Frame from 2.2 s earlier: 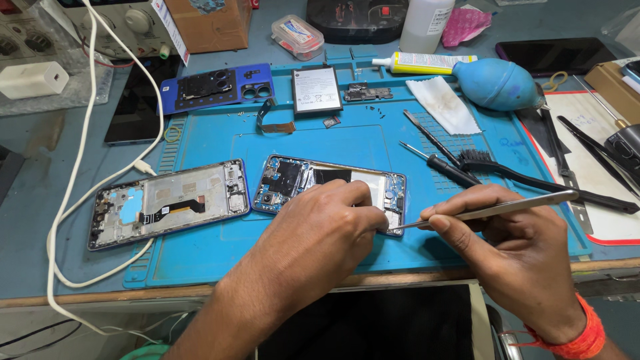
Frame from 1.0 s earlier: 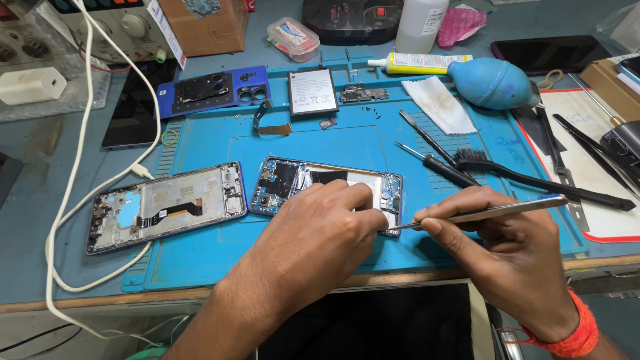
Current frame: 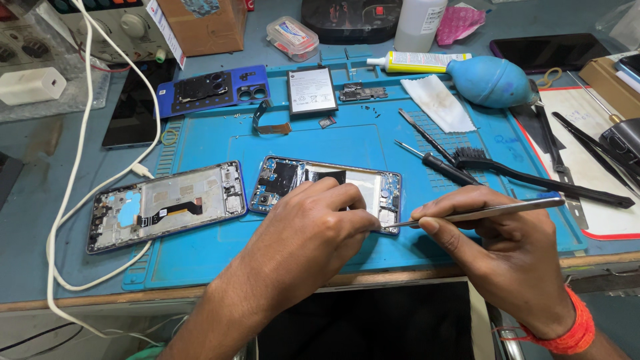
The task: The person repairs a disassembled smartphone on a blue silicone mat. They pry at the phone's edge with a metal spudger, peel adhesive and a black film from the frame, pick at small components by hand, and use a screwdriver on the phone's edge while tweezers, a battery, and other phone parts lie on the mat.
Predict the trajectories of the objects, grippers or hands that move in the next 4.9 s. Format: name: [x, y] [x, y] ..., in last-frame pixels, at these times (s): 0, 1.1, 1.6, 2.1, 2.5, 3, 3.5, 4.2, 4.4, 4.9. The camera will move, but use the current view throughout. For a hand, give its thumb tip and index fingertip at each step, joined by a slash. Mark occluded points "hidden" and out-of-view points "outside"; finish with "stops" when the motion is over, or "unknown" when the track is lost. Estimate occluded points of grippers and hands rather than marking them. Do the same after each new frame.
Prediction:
silver metal tweezers: [477, 214] [495, 206] [470, 186] [410, 212] [420, 207] [416, 208] [425, 199] [497, 186] [464, 172] [440, 170]
thin black antenna cable: [380, 228] [382, 212] [348, 183] [344, 207] [362, 219] [367, 204] [380, 221] [381, 221] stops
left hand: [362, 237]/[370, 230] [373, 226]/[372, 218] [342, 153]/[345, 142] [310, 148]/[316, 133] [285, 150]/[291, 139] [328, 202]/[321, 159] [371, 225]/[368, 218] stops
right hand: [429, 224]/[427, 212] [443, 213]/[446, 195] [427, 198]/[407, 188] [377, 245]/[374, 232] [388, 236]/[389, 236] [391, 234]/[393, 233] [399, 219]/[394, 214] [459, 200]/[456, 195] [446, 191]/[441, 180] [426, 187]/[421, 182]

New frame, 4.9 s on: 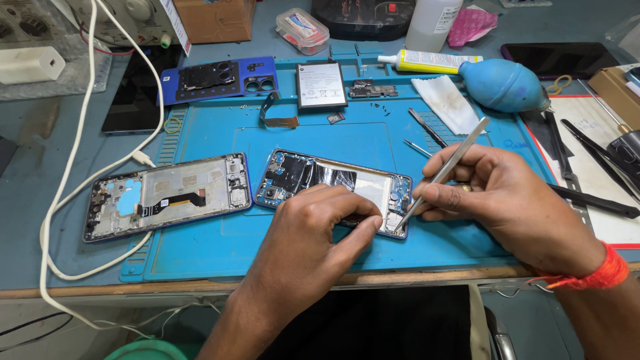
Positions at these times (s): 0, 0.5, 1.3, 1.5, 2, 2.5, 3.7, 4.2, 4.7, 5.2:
silver metal tweezers: [442, 173] [423, 169] [428, 168] [427, 168] [443, 159] [488, 177] hidden [482, 228] [506, 304] [509, 296]
thin black antenna cable: [386, 224] [383, 224] [386, 224] [387, 224] [385, 218] [383, 217] [397, 214] [399, 220] [416, 241] [419, 252]
left hand: [375, 224]/[371, 217] [374, 224]/[372, 217] [376, 224]/[374, 217] [376, 224]/[374, 217] [374, 222]/[372, 215] [373, 222]/[369, 217] [382, 223]/[386, 211] [388, 228]/[392, 215] [397, 242]/[398, 226] [402, 257]/[411, 240]
right hand: [428, 189]/[423, 184] [415, 182]/[413, 162] [421, 182]/[417, 153] [421, 183]/[417, 155] [434, 173]/[434, 148] [444, 200]/[482, 162] [428, 213]/[434, 197] [405, 230]/[411, 214] [430, 238]/[440, 243] [428, 245]/[442, 245]

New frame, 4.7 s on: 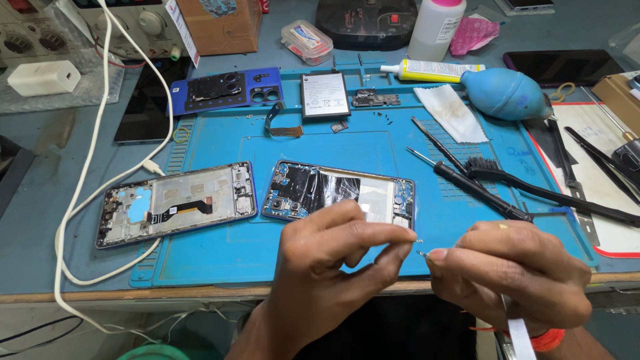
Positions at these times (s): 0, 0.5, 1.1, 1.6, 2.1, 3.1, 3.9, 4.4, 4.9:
silver metal tweezers: [511, 312] [514, 304] [509, 300] [508, 298] [507, 298] [500, 296] [492, 301] stops
thin black antenna cable: [420, 248] [423, 258] [423, 258] stops
left hand: [401, 249]/[401, 232] [405, 264]/[415, 247] [407, 261]/[415, 244] [406, 263]/[415, 246] [407, 263]/[414, 247] [405, 266]/[413, 250] [412, 275]/[412, 254] stops
right hand: [434, 244]/[444, 250] [432, 252]/[446, 252] [428, 252]/[446, 250] [427, 255]/[447, 246] [428, 256]/[446, 245] [427, 256]/[443, 240] [425, 248]/[442, 246] stops

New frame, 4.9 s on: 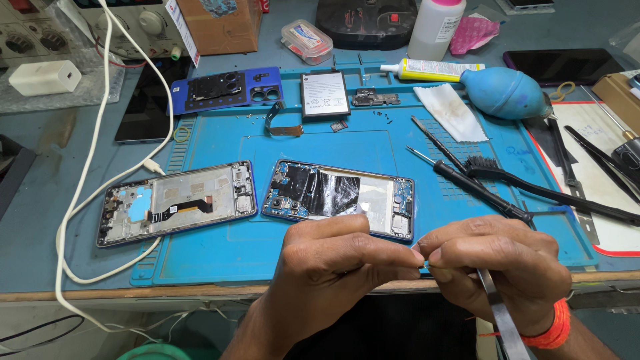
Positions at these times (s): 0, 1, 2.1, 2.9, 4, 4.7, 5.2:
thin black antenna cable: [426, 262] [424, 263] [424, 261] [426, 263] [427, 262] [416, 272] [416, 270]
left hand: [409, 275]/[413, 252] [409, 274]/[413, 251] [411, 269]/[414, 251] [411, 274]/[415, 259] [412, 276]/[414, 257] [412, 278]/[408, 267] [410, 274]/[411, 262]
right hand: [430, 246]/[446, 249] [428, 248]/[447, 251] [428, 251]/[442, 247] [425, 252]/[441, 250] [429, 258]/[446, 253] [418, 261]/[438, 259] [417, 257]/[437, 259]

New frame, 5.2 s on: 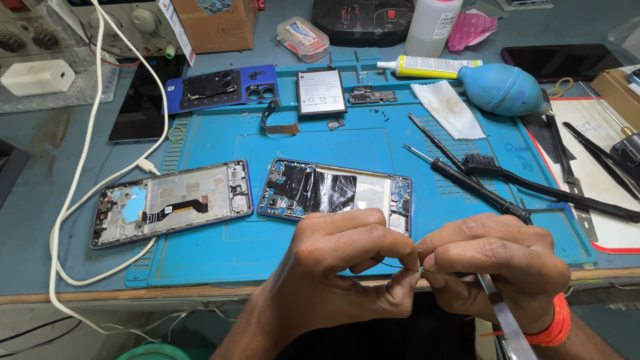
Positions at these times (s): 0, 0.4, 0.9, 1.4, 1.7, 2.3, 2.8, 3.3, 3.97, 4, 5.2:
silver metal tweezers: [495, 298] [493, 299] [501, 291] [512, 276] [510, 262] [502, 269] [503, 294] [501, 295] [495, 293] [495, 294] [474, 285]
thin black antenna cable: [414, 268] [414, 270] [416, 250] [420, 247] [418, 238] [425, 238] [423, 252] [420, 252] [417, 253] [417, 253] [406, 242]
left hand: [408, 273]/[409, 260] [409, 275]/[415, 260] [402, 260]/[401, 248] [399, 254]/[405, 244] [402, 247]/[403, 234] [410, 246]/[411, 229] [405, 255]/[409, 236] [404, 252]/[407, 235] [405, 258]/[406, 240] [406, 260]/[406, 240] [391, 255]/[398, 234]
right hand: [415, 255]/[435, 257] [419, 254]/[435, 256] [420, 259]/[435, 236] [426, 251]/[435, 232] [423, 243]/[435, 228] [428, 240]/[440, 224] [425, 247]/[442, 238] [425, 248]/[442, 238] [421, 250]/[435, 239] [421, 250]/[434, 238] [410, 248]/[414, 230]

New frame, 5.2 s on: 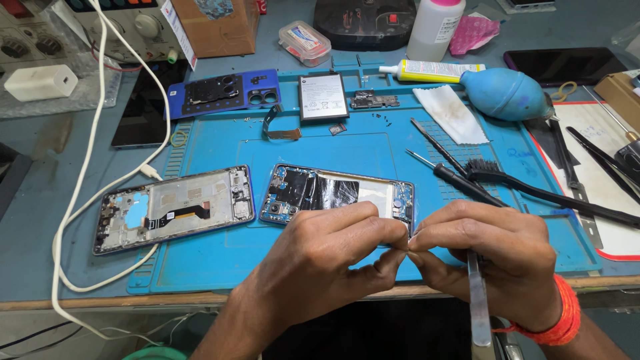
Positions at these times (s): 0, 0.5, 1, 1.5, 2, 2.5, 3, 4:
silver metal tweezers: [477, 290] [465, 240] [428, 217] [426, 219] [446, 180] [515, 189] [498, 197] [476, 193]
thin black antenna cable: [408, 246] [403, 231] [399, 239] stops
left hand: [393, 259]/[400, 238] [391, 242]/[389, 226] [386, 246]/[385, 234] [387, 244]/[388, 235] [389, 251]/[391, 241] [389, 252]/[389, 243] [386, 253]/[390, 240] [383, 251]/[388, 239]
right hand: [412, 253]/[416, 234] [420, 240]/[424, 229] [415, 243]/[417, 244] [414, 236]/[425, 237] [432, 204]/[423, 215] [471, 204]/[464, 206] [457, 219]/[455, 205] [443, 207]/[444, 203]

